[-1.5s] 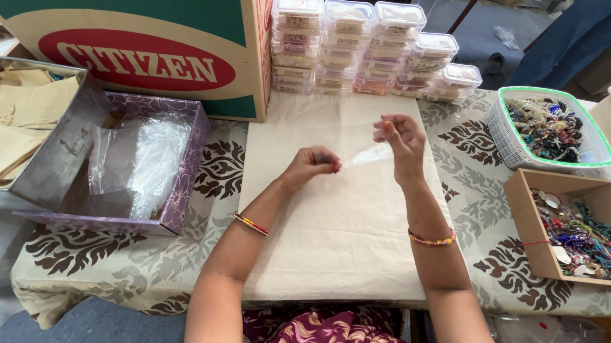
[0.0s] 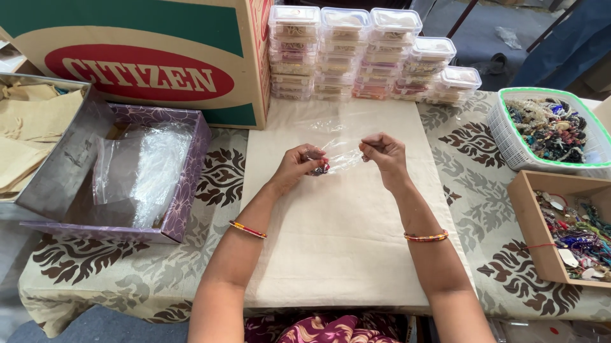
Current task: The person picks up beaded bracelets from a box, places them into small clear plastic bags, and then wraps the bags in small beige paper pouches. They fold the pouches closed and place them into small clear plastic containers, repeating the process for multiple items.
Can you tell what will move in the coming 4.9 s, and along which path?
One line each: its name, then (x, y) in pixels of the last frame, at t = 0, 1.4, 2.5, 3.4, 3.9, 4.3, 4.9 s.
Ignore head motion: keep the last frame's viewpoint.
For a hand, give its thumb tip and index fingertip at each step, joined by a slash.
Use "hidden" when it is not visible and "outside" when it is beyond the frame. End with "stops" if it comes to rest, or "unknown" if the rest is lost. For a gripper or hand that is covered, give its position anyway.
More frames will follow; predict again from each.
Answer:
dark red beaded bracelet: (322, 166) (319, 163) (310, 147) (334, 175) stops
small clear plastic bag: (341, 157) (338, 163) (341, 139) (338, 146) (332, 169) (336, 173) (330, 161)
left hand: (320, 162)/(323, 155) (312, 155)/(316, 152) (297, 148)/(303, 145) (334, 168)/(332, 164) (326, 165)/(327, 163) (319, 162)/(322, 160) (329, 164)/(327, 161)
right hand: (362, 147)/(363, 142) (363, 156)/(364, 149) (372, 152)/(372, 135) (343, 162)/(341, 160) (342, 166)/(337, 163) (339, 172)/(332, 163) (338, 165)/(332, 163)

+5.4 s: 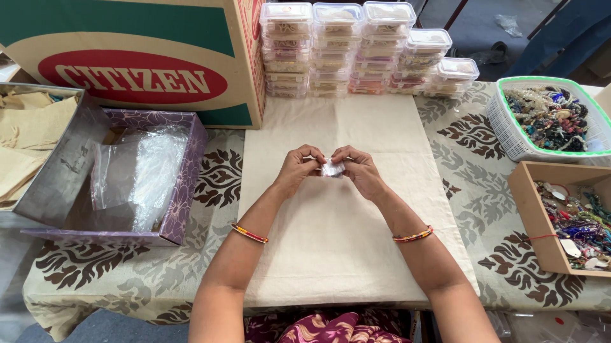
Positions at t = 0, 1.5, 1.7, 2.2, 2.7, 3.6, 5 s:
dark red beaded bracelet: (332, 169) (333, 169) (334, 168) (341, 158) (341, 150) hidden hidden
small clear plastic bag: (332, 169) (333, 168) (334, 167) (341, 158) (341, 149) (317, 171) hidden
beige drawstring pouch: hidden (8, 158) outside (281, 112) (308, 146) (316, 147) (320, 149)
left hand: (319, 161)/(322, 160) (38, 161)/outside (4, 159)/outside (286, 141)/(282, 133) (308, 164)/(307, 162) (314, 172)/(324, 160) (313, 171)/(325, 152)
right hand: (341, 163)/(336, 161) (336, 159)/(336, 155) (337, 159)/(336, 156) (345, 152)/(347, 149) (347, 144)/(352, 137) (326, 178)/(323, 175) (302, 194)/(309, 172)

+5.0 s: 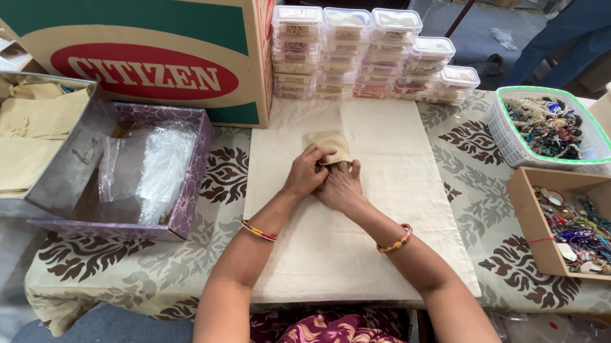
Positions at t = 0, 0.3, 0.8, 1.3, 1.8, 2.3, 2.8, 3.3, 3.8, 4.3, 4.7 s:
beige drawstring pouch: (329, 148) (328, 151) (328, 144) (329, 145) (329, 146) (329, 154) (331, 153) (338, 152) (338, 158) (334, 173) (334, 169)
left hand: (323, 169)/(334, 151) (328, 171)/(331, 166) (321, 163)/(324, 158) (320, 162)/(311, 161) (297, 157)/(296, 156) (300, 160)/(300, 160) (329, 141)/(333, 134) (334, 162)/(337, 130) (333, 171)/(338, 140) (331, 175)/(332, 166) (332, 162)/(331, 134)
right hand: (311, 191)/(317, 170) (315, 191)/(324, 173) (317, 181)/(321, 169) (354, 167)/(354, 154) (371, 163)/(370, 160) (366, 158)/(372, 155) (333, 180)/(329, 166) (336, 178)/(339, 156) (343, 172)/(341, 159) (338, 177)/(337, 169) (339, 162)/(339, 154)

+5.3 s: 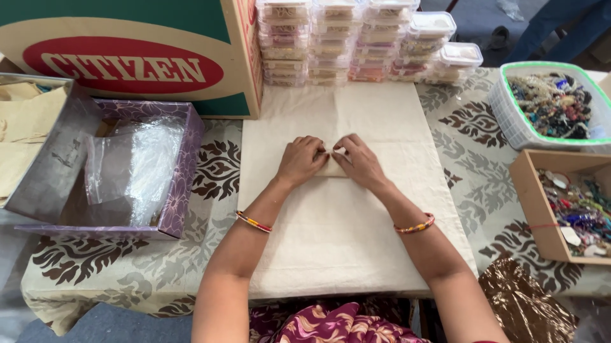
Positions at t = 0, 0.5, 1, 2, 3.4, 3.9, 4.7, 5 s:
beige drawstring pouch: (330, 166) (336, 164) (339, 165) (324, 159) (364, 127) (386, 116) (340, 157) (343, 152)
clear container lid with red sticker: hidden hidden hidden hidden (344, 143) (354, 134) (350, 124) (350, 124)
left hand: (326, 154)/(321, 149) (329, 161)/(324, 149) (331, 161)/(328, 150) (321, 154)/(318, 143) (331, 160)/(328, 136) (331, 170)/(333, 134) (340, 178)/(338, 147) (340, 175)/(338, 163)
right hand: (334, 154)/(337, 146) (513, 262)/(541, 257) outside unknown

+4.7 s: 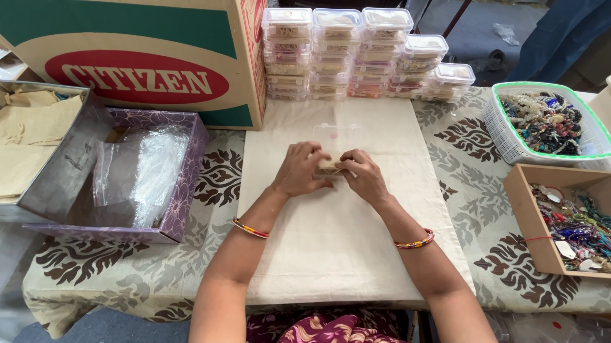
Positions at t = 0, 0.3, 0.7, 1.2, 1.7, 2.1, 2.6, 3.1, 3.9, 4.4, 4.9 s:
beige drawstring pouch: (329, 166) (333, 161) (339, 160) (339, 163) (335, 158) (333, 162) (418, 65) (439, 33) hidden hidden hidden
small clear plastic container: (332, 169) (334, 167) (339, 162) (339, 165) (336, 157) (334, 159) (418, 65) (438, 32) (429, 31) stops
clear container lid with red sticker: (337, 134) (337, 134) (337, 134) (339, 158) (336, 152) (334, 151) (418, 59) (439, 24) (430, 23) stops
left hand: (330, 186)/(327, 156) (330, 184)/(328, 171) (332, 180)/(332, 170) (328, 170)/(334, 148) (328, 164)/(322, 144) (326, 158)/(324, 145) (337, 174)/(323, 131) (340, 180)/(335, 141) (339, 177)/(336, 155) (331, 168)/(328, 153) (330, 162)/(327, 151)
right hand: (344, 169)/(340, 164) (337, 179)/(339, 174) (336, 176)/(362, 136) (338, 185)/(349, 167) (350, 160)/(352, 144) (346, 163)/(345, 146) (437, 84)/(439, 71) (456, 41)/(454, 27) (568, 188)/(589, 171) (603, 178)/(606, 176) (582, 179)/(591, 178)

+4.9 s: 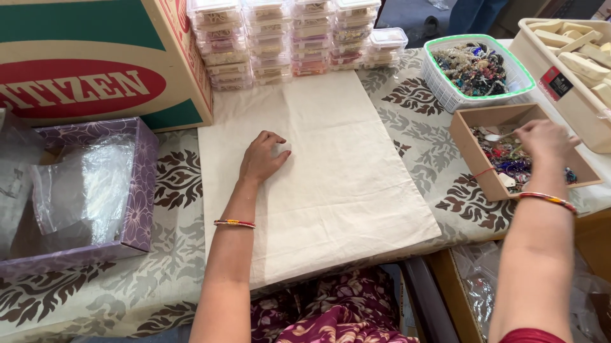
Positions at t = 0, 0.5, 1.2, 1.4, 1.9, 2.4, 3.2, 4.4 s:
green beaded bracelet with tag: (506, 142) (487, 97) (311, 150) (310, 150) (307, 147) (297, 144) (282, 143) (292, 144)
left hand: (288, 153)/(283, 142) (298, 153)/(294, 143) (303, 153)/(303, 143) (292, 143)/(295, 145) (294, 139)/(300, 141) (294, 140)/(299, 141) (272, 126)/(279, 122) (285, 136)/(294, 143)
right hand: (515, 131)/(522, 129) (505, 39)/(501, 43) (317, 134)/(315, 133) (327, 124)/(325, 122) (315, 134)/(314, 130) (300, 141)/(299, 136) (293, 154)/(292, 146) (301, 133)/(304, 130)

